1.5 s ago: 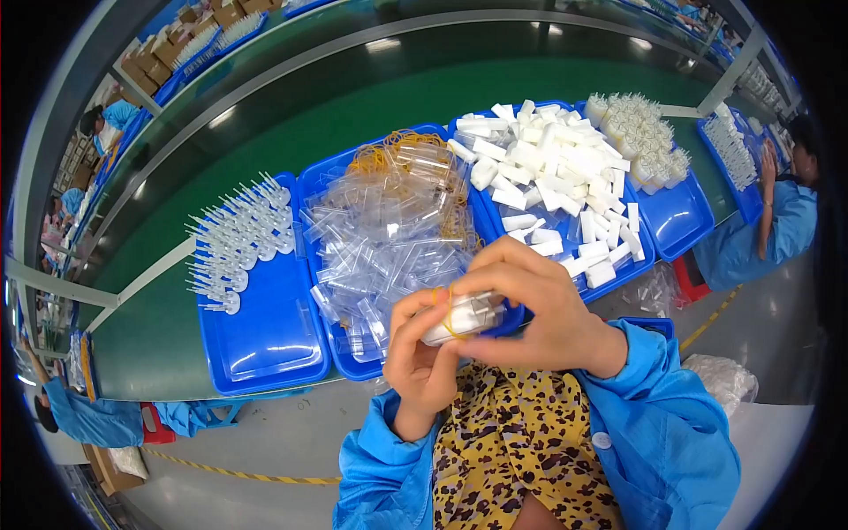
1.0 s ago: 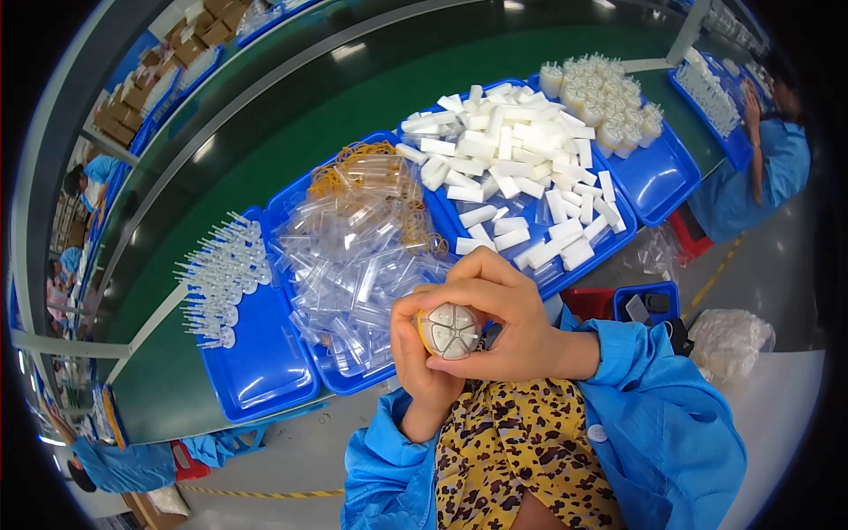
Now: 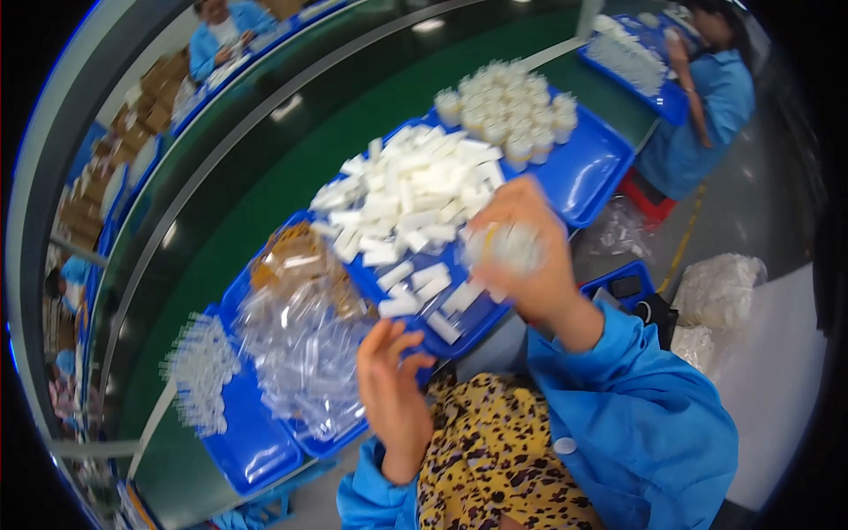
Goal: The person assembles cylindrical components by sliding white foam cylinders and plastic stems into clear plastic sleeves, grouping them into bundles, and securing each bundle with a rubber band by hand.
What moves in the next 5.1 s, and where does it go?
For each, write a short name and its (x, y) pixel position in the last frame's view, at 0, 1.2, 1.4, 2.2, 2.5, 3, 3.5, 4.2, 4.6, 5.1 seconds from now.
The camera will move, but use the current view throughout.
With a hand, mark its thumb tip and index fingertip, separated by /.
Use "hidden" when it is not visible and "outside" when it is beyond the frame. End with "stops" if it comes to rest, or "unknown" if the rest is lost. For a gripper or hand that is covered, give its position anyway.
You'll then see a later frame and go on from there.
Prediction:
rubber-banded bundle of sleeved foam: (505, 249) (559, 145) stops
white plastic pronged stem base: (207, 423) (217, 418) (216, 425) (354, 380) (370, 364) (370, 358) (371, 357) (389, 359) (385, 351) (378, 350)
white foam piece: hidden hidden hidden (468, 247) (422, 329) (429, 314) (418, 334) (408, 360) (409, 356) (405, 351)
white foam piece: hidden hidden hidden hidden hidden hidden hidden hidden (503, 224) (486, 223)
left hand: (371, 365)/(381, 322) (228, 418)/(220, 417) (224, 435)/(220, 432) (357, 399)/(352, 387) (379, 384)/(372, 370) (386, 379)/(379, 363) (389, 377)/(382, 360) (403, 385)/(387, 362) (398, 382)/(391, 361) (389, 372)/(387, 362)
right hand: (471, 269)/(477, 230) (514, 246)/(500, 218) (495, 240)/(494, 222) (484, 251)/(484, 237) (441, 315)/(435, 291) (443, 304)/(434, 285) (436, 323)/(427, 304) (484, 253)/(472, 235) (484, 230)/(481, 217) (490, 222)/(484, 213)

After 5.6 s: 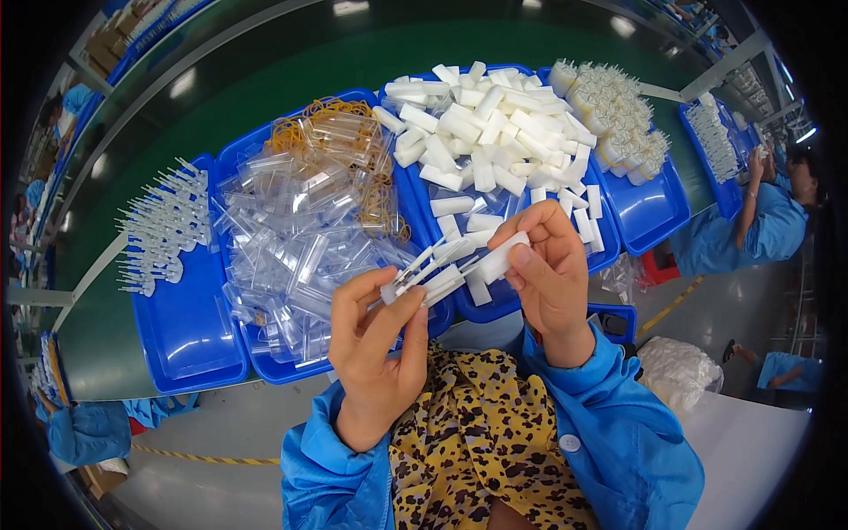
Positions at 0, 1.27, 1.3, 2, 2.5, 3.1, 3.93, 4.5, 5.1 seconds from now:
white plastic pronged stem base: (417, 277) (438, 288) (439, 289) (437, 282) (430, 280) (423, 279) stops
white foam piece: (502, 258) (474, 277) (464, 286) (455, 294) (449, 296) hidden hidden hidden hidden
white foam piece: hidden hidden hidden hidden (512, 246) (477, 270) (471, 265) stops
left hand: (417, 308)/(420, 289) (445, 321)/(422, 295) (447, 324)/(423, 296) (434, 316)/(426, 299) (421, 305)/(420, 298) (420, 304)/(420, 295) (423, 295)/(412, 285) (428, 299)/(414, 293) (430, 301)/(408, 298)
right hand: (518, 247)/(522, 225) (504, 266)/(497, 249) (500, 273)/(493, 256) (479, 288)/(470, 256) (520, 239)/(516, 219) (501, 258)/(503, 245) (495, 265)/(494, 246) (499, 251)/(496, 242) (493, 256)/(488, 240)

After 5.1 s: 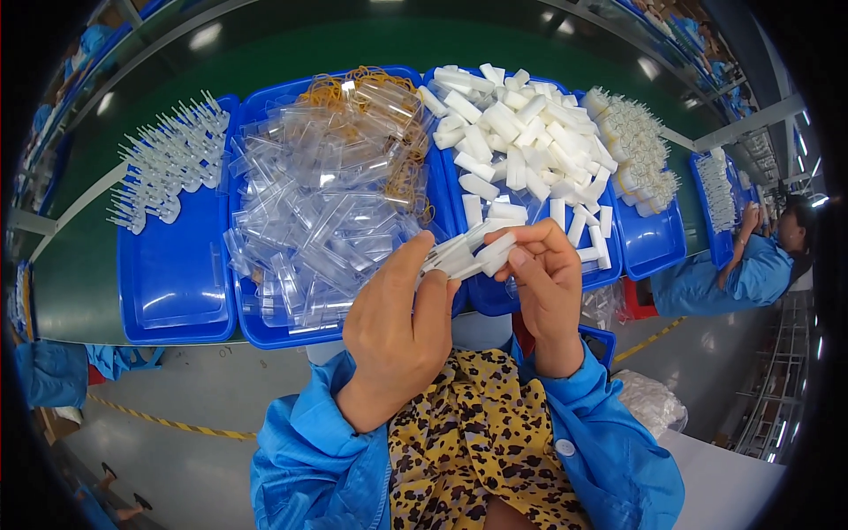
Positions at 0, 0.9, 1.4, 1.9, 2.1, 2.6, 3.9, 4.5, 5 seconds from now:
white foam piece: (494, 253) (491, 264) (472, 273) (469, 277) (471, 275) (472, 273) hidden hidden hidden
white foam piece: hidden hidden (524, 254) (545, 227) (560, 244) (531, 249) (503, 257) (488, 269) (467, 269)
left hand: (450, 283)/(431, 275) (452, 299)/(458, 277) (458, 303)/(451, 276) (438, 283)/(437, 276) (443, 282)/(442, 276) (442, 284)/(444, 275) (447, 279)/(446, 267) (452, 293)/(453, 277) (447, 298)/(446, 267)
right hand: (515, 251)/(513, 235) (514, 262)/(516, 239) (525, 261)/(519, 240) (538, 232)/(544, 217) (576, 236)/(570, 213) (550, 239)/(553, 228) (519, 265)/(525, 244) (504, 277)/(517, 257) (527, 266)/(517, 250)

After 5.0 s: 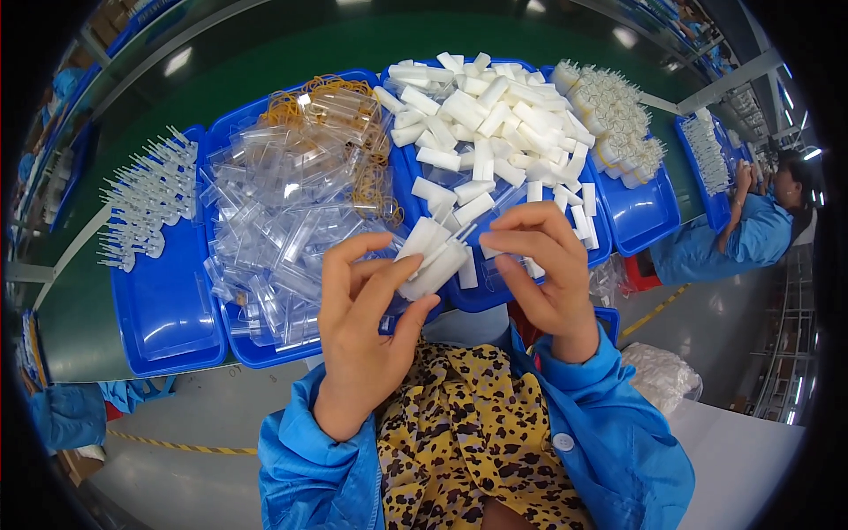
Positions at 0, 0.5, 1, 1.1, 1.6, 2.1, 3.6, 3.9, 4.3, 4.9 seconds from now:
white plastic pronged stem base: (425, 262) (434, 266) (427, 263) (425, 263) (421, 265) (415, 262) (408, 260) (403, 261) (412, 262) (435, 277)
white foam piece: (439, 270) (451, 291) (450, 283) (447, 283) (444, 283) hidden hidden hidden hidden hidden
white foam piece: hidden hidden (512, 231) (514, 237) (508, 251) (475, 262) (466, 249) (453, 255) (452, 264) (426, 281)
left hand: (424, 301)/(415, 271) (427, 294)/(424, 275) (423, 286)/(417, 275) (420, 284)/(417, 275) (418, 287)/(417, 275) (415, 285)/(412, 272) (417, 281)/(411, 268) (410, 280)/(407, 270) (417, 286)/(413, 276) (436, 313)/(411, 243)
right hand: (504, 259)/(488, 244) (481, 255)/(467, 239) (539, 220)/(508, 220) (536, 217)/(507, 215) (533, 233)/(509, 224) (498, 246)/(481, 230) (486, 229)/(477, 218) (473, 241)/(471, 222) (473, 251)/(469, 229) (453, 284)/(433, 256)

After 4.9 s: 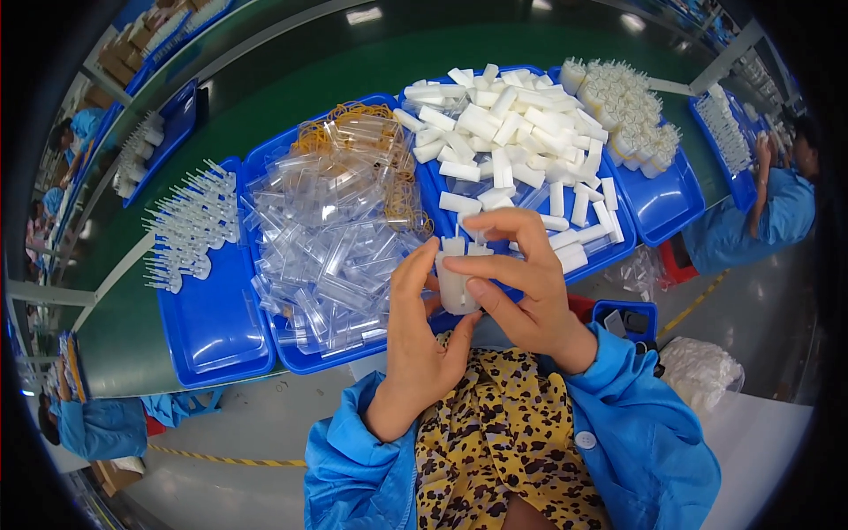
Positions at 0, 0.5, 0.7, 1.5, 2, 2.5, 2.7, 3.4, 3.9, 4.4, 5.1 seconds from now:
white plastic pronged stem base: (462, 278) (468, 286) (456, 289) (434, 281) (456, 286) (436, 315) (409, 322) (371, 305) (381, 294) (387, 289) (401, 293)
clear plastic sleeve: hidden hidden hidden hidden hidden hidden hidden hidden (471, 216) (461, 311) (444, 327)
left hand: (467, 313)/(438, 248) (484, 332)/(412, 240) (474, 338)/(396, 240) (446, 329)/(379, 259) (474, 326)/(423, 246) (457, 355)/(421, 276) (432, 363)/(396, 285) (347, 330)/(345, 270) (393, 319)/(367, 280) (405, 312)/(382, 282) (415, 319)/(401, 287)
right hand: (478, 283)/(457, 258) (503, 405)/(531, 316) (514, 420)/(541, 334) (505, 422)/(543, 353) (471, 317)/(447, 240) (451, 348)/(430, 287) (427, 355)/(399, 291) (400, 194)/(388, 178) (494, 196)/(472, 183) (463, 271)/(440, 253) (461, 307)/(438, 297)

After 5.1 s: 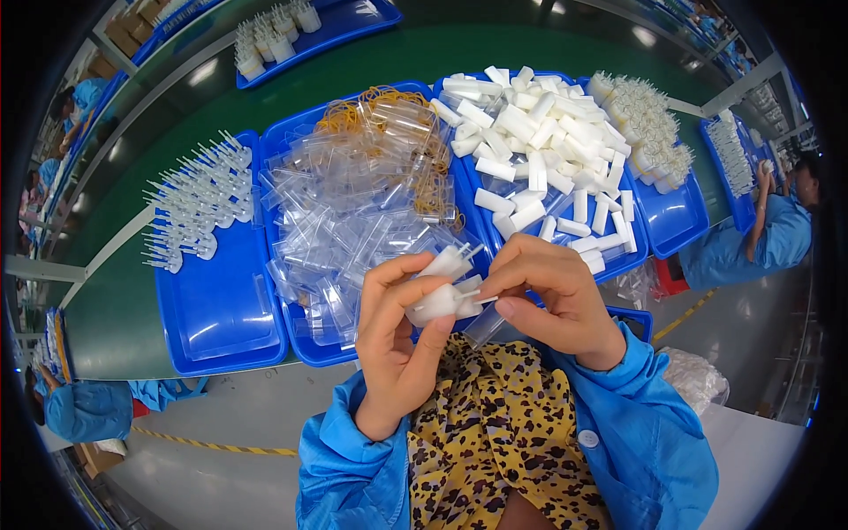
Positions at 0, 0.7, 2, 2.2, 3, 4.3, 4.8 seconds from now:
white plastic pronged stem base: (443, 288) (437, 299) (440, 289) (440, 283) (459, 292) (424, 297) (436, 289)
clear plastic sleeve: (485, 325) (491, 295) (479, 281) (479, 271) (473, 277) (439, 308) (451, 296)
clear plastic sleeve: hidden hidden hidden hidden hidden (510, 224) (498, 294)
left hand: (454, 315)/(445, 281) (456, 319)/(443, 289) (450, 316)/(447, 290) (448, 310)/(445, 279) (453, 324)/(451, 278) (403, 328)/(402, 300) (443, 313)/(422, 300)
right hand: (503, 305)/(482, 294) (523, 295)/(513, 262) (508, 280)/(501, 251) (503, 267)/(493, 233) (466, 319)/(473, 225) (527, 213)/(505, 195) (495, 273)/(482, 253)

